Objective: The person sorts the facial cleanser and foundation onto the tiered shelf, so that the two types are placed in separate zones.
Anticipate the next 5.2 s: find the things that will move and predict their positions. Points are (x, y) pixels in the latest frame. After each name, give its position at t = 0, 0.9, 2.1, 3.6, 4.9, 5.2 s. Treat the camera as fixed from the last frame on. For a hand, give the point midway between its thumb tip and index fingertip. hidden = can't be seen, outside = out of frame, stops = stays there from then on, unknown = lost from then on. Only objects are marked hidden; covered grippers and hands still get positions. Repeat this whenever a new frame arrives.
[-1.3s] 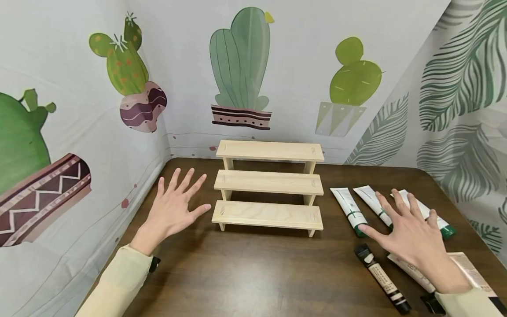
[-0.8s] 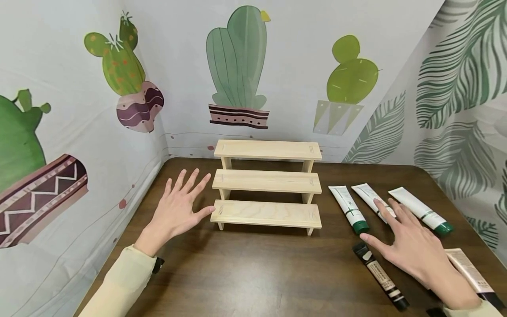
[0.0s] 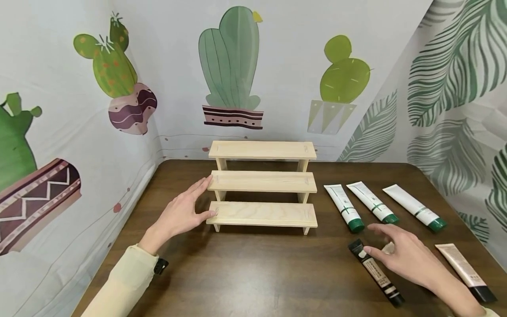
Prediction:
slim black and beige foundation tube: (376, 273) (376, 272) (368, 264) (323, 201) (285, 156) (272, 146)
right hand: (366, 239) (371, 261) (366, 262) (326, 202) (287, 159) (274, 149)

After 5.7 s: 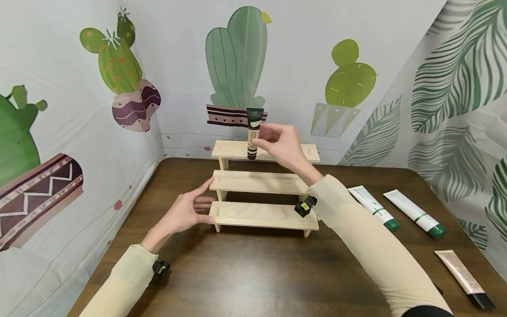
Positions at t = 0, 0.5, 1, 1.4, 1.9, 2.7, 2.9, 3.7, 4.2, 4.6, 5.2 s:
slim black and beige foundation tube: (253, 134) (239, 128) (231, 127) stops
right hand: (254, 135) (240, 128) (234, 128) (233, 129) (234, 129) (266, 152) (283, 169) (331, 211) (352, 224) (373, 233) (401, 255)

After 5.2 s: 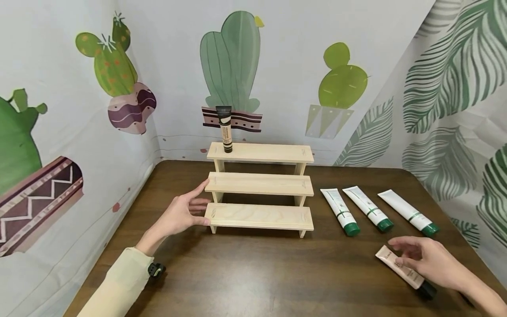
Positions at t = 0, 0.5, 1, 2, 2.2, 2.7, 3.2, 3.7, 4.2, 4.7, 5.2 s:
beige BB cream tube with black cap: (406, 272) (406, 272) (398, 266) (396, 266) (395, 264) (387, 259) (375, 247) (352, 220) (330, 197) (310, 178) (291, 155)
right hand: (394, 254) (402, 261) (395, 258) (394, 260) (395, 259) (390, 254) (378, 242) (357, 216) (335, 193) (316, 176) (297, 152)

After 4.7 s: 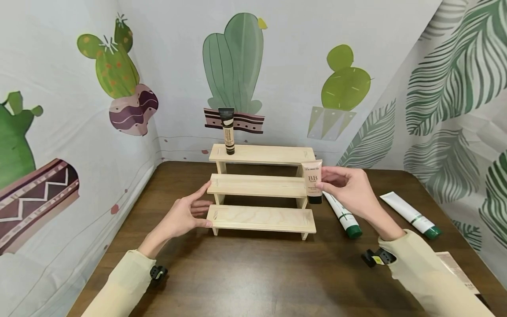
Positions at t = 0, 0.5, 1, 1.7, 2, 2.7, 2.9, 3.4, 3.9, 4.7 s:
beige BB cream tube with black cap: (314, 181) (295, 158) (278, 139) (261, 134) stops
right hand: (319, 178) (300, 154) (283, 136) (266, 131) (264, 132) (265, 132) (265, 133) (265, 136) (284, 145) (324, 184)

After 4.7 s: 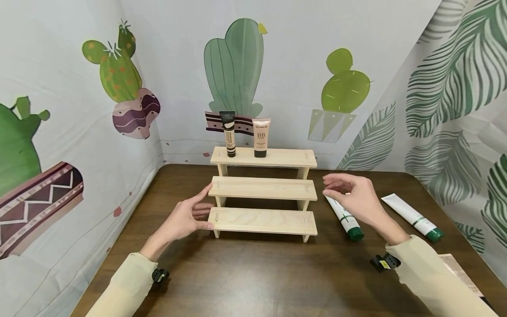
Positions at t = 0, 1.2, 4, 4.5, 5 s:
right hand: (325, 185) (394, 234) unknown

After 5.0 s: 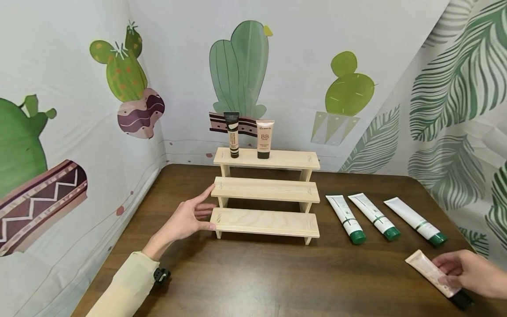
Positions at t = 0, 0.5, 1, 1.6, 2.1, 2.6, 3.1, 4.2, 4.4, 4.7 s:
shiny pink-beige foundation tube with black cap: hidden (422, 268) (400, 251) (374, 223) (357, 209) (338, 183) (321, 156) (298, 140) stops

